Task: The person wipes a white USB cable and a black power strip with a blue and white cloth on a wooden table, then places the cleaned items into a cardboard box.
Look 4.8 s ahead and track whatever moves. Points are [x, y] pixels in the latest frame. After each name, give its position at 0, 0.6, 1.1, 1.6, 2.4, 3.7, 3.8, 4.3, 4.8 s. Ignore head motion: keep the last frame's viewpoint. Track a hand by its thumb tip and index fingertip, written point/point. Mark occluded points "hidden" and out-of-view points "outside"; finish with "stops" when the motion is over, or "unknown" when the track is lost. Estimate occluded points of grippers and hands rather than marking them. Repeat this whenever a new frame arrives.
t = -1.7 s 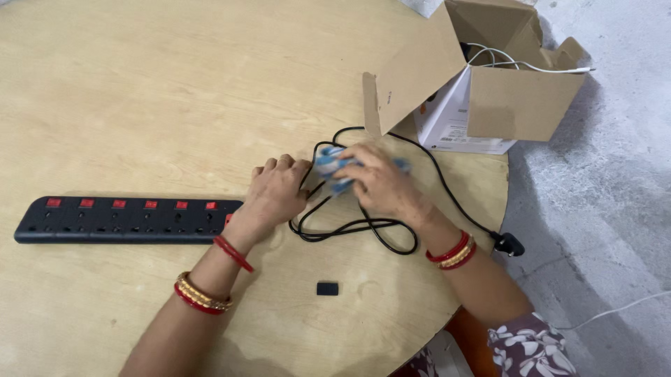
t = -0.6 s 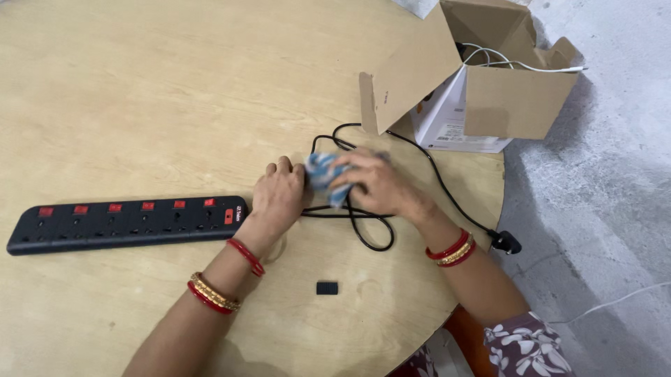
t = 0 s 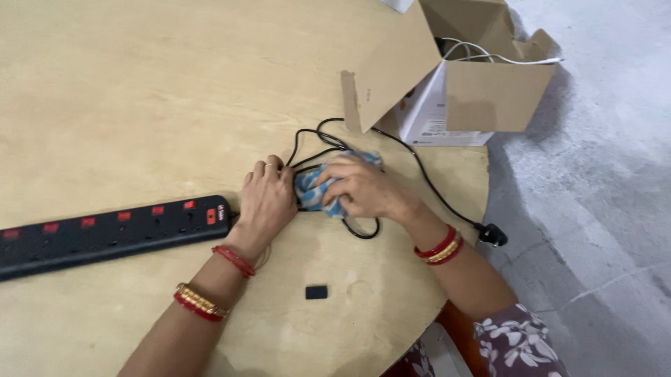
black power strip with red switches and cord: [109, 236] [126, 235] [141, 235] [149, 236] [145, 239] [209, 213] [209, 213] [219, 212] [221, 205]
blue and white cloth: [326, 185] [339, 186] [349, 172] [348, 172] [356, 162] [358, 157] [360, 154] [348, 165] [328, 171]
left hand: [288, 192]/[288, 176] [313, 205]/[312, 178] [325, 191]/[321, 177] [330, 193]/[326, 180] [316, 176]/[320, 161] [320, 179]/[332, 154] [319, 180]/[327, 152] [311, 178]/[316, 147] [315, 181]/[313, 149]
right hand: [339, 198]/[326, 206] [354, 198]/[337, 207] [361, 190]/[341, 194] [362, 183]/[344, 181] [374, 180]/[355, 172] [370, 160]/[357, 150] [367, 158]/[353, 144] [360, 167]/[352, 158] [343, 180]/[335, 168]

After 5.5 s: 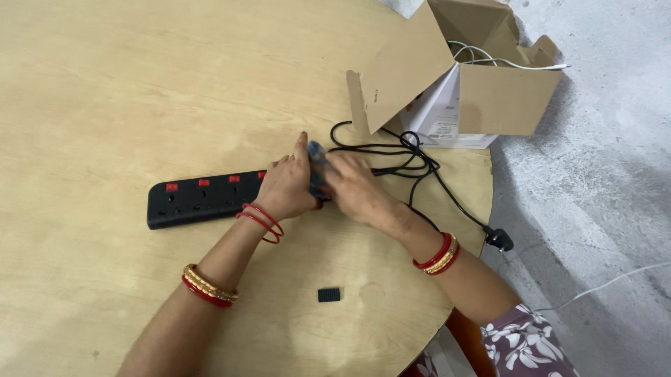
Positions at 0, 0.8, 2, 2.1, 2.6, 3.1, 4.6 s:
black power strip with red switches and cord: [256, 194] [260, 190] [260, 189] [257, 189] [261, 189] [257, 188] [213, 176]
blue and white cloth: [320, 171] [313, 165] [260, 164] [267, 165] [272, 182] [269, 179] [356, 173]
left hand: [315, 204]/[297, 134] [310, 210]/[287, 134] [255, 168]/[238, 134] [257, 164]/[240, 139] [201, 140]/[209, 136] [234, 154]/[230, 158] [331, 191]/[331, 175]
right hand: [338, 184]/[320, 166] [333, 189]/[311, 172] [275, 192]/[255, 179] [273, 178]/[263, 164] [223, 208]/[213, 202] [283, 195]/[272, 177] [364, 181]/[359, 174]

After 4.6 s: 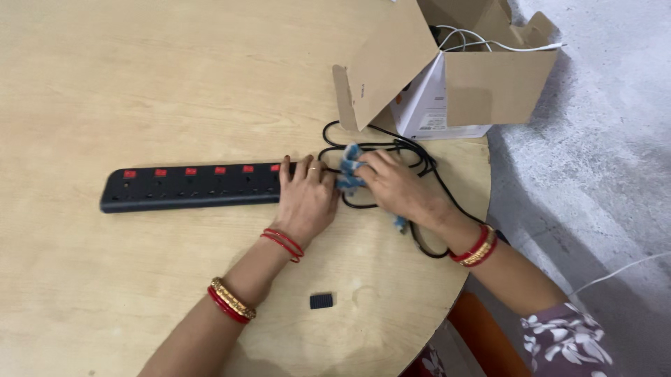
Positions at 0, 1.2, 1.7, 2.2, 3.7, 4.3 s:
black power strip with red switches and cord: [210, 185] [177, 195] [159, 196] [155, 194] [141, 202] [140, 201]
blue and white cloth: [355, 173] [358, 179] [372, 188] [381, 206] [379, 206] [329, 168]
left hand: [331, 193]/[330, 177] [331, 192]/[319, 178] [321, 186]/[330, 159] [323, 188]/[333, 180] [324, 173]/[333, 159] [321, 188]/[315, 182]
right hand: [364, 180]/[358, 173] [360, 187]/[350, 171] [372, 193]/[358, 173] [393, 204]/[368, 196] [389, 203]/[357, 200] [345, 178]/[320, 161]

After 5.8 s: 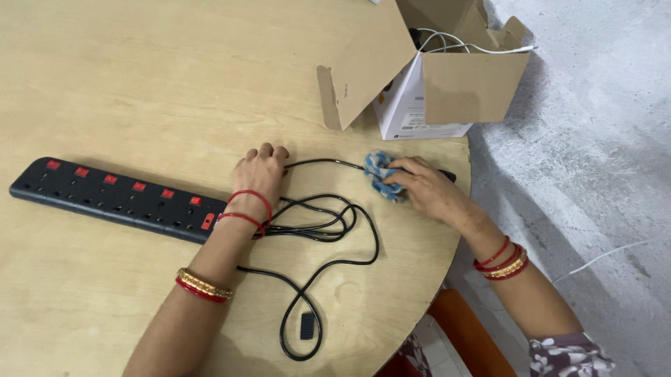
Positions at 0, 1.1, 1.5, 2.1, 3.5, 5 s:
black power strip with red switches and cord: [124, 201] [124, 205] [126, 204] [128, 207] [156, 205] [149, 205]
blue and white cloth: [387, 177] [392, 190] [369, 176] [349, 183] stops
left hand: [276, 174]/[282, 157] [316, 181]/[317, 160] [317, 181]/[316, 159] [309, 186]/[317, 162] [298, 192]/[292, 161] [314, 206]/[313, 199]
right hand: [404, 192]/[386, 181] [412, 179]/[399, 188] [375, 194]/[363, 183] [358, 210]/[355, 194] [353, 200]/[341, 178] [361, 203]/[349, 193]

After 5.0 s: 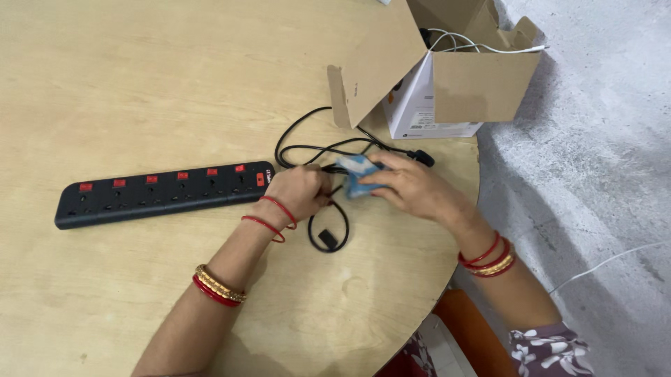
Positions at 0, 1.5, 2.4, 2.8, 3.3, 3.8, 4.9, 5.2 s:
blue and white cloth: [359, 175] [341, 162] [329, 157] [362, 187] [338, 176] [318, 162] [331, 156] [316, 159]
left hand: [325, 201]/[324, 194] [322, 191]/[320, 180] [324, 190]/[304, 162] [323, 185]/[310, 170] [323, 191]/[320, 183] [318, 203]/[319, 193] [324, 202]/[321, 192] [309, 218]/[300, 184]
right hand: [372, 198]/[360, 188] [349, 178]/[333, 157] [329, 167]/[315, 142] [370, 186]/[352, 171] [347, 186]/[326, 171] [341, 180]/[309, 154] [348, 167]/[324, 152] [329, 162]/[309, 146]

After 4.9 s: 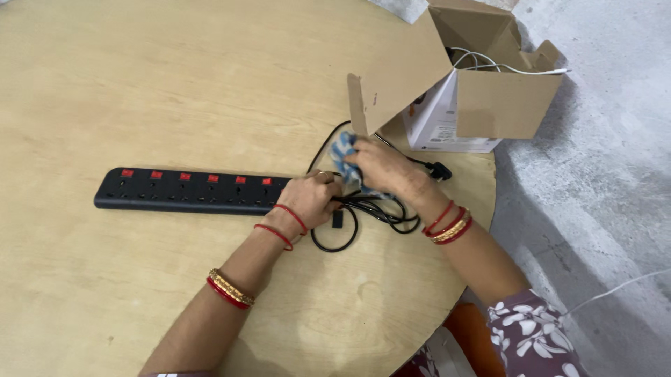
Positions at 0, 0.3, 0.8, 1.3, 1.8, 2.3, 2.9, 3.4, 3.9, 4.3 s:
blue and white cloth: [348, 162] [336, 164] [353, 192] [286, 193] [274, 188] [270, 181] [264, 174] [302, 159] [239, 183] [299, 169]
left hand: [340, 206]/[338, 197] [325, 220]/[318, 188] [322, 219]/[315, 182] [283, 229]/[262, 169] [281, 232]/[266, 170] [283, 233]/[268, 173] [271, 233]/[250, 162] [258, 229]/[226, 152] [249, 226]/[224, 166] [253, 229]/[224, 164]
right hand: [364, 174]/[342, 158] [348, 168]/[330, 151] [360, 204]/[350, 186] [307, 206]/[283, 194] [305, 201]/[282, 204] [302, 191]/[276, 190] [281, 190]/[256, 179] [322, 169]/[297, 156] [262, 198]/[238, 190] [319, 177]/[292, 171]

